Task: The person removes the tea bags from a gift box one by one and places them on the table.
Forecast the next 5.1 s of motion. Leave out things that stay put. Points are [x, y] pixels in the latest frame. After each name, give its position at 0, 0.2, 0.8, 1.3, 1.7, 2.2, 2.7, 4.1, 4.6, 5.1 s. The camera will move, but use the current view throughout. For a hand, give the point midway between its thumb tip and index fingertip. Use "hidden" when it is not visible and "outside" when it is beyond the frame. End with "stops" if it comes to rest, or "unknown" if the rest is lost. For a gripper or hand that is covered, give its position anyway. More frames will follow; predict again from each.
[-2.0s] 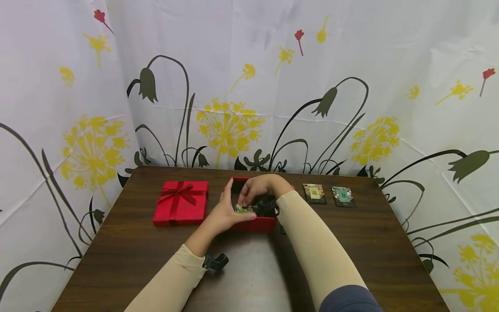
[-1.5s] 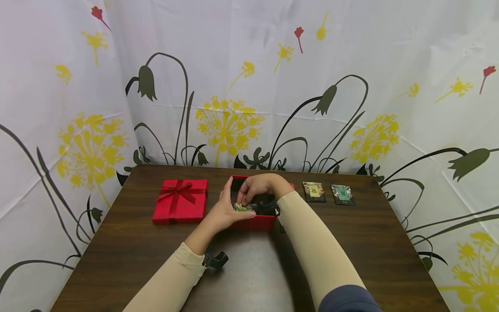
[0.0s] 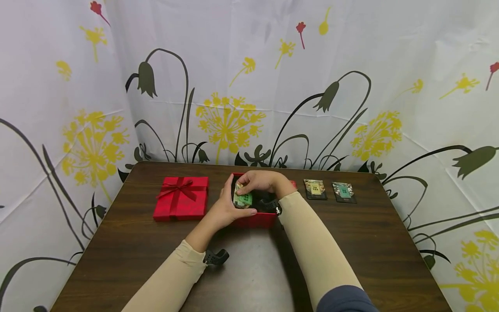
green tea bag: [242, 197] [243, 194] [241, 186] [259, 172] [270, 180] [292, 196] [318, 212] [325, 215] [322, 219] [321, 220]
right hand: [228, 194] [227, 190] [231, 178] [251, 157] [260, 174] [281, 191] [306, 205] [311, 213] stops

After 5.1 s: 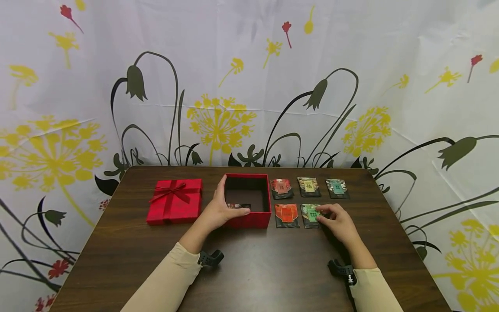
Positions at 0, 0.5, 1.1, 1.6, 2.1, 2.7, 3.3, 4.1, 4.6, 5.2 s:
right hand: [306, 212] [312, 207] [299, 199] [267, 192] [244, 185] [231, 192] [223, 194] [224, 201] [226, 206] [225, 200]

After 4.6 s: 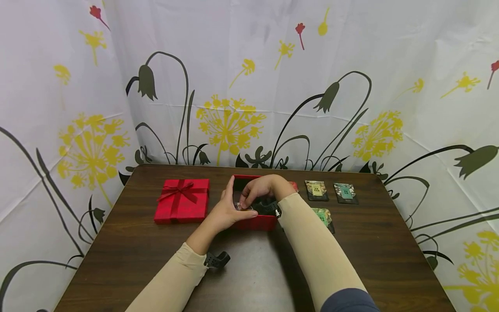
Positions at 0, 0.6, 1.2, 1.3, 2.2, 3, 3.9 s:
yellow-orange tea bag: [244, 207] [245, 205] [247, 201] [248, 195] [251, 184] [284, 186] [345, 217]
right hand: [233, 207] [233, 201] [229, 193] [229, 193] [234, 175] [276, 181] [333, 209]

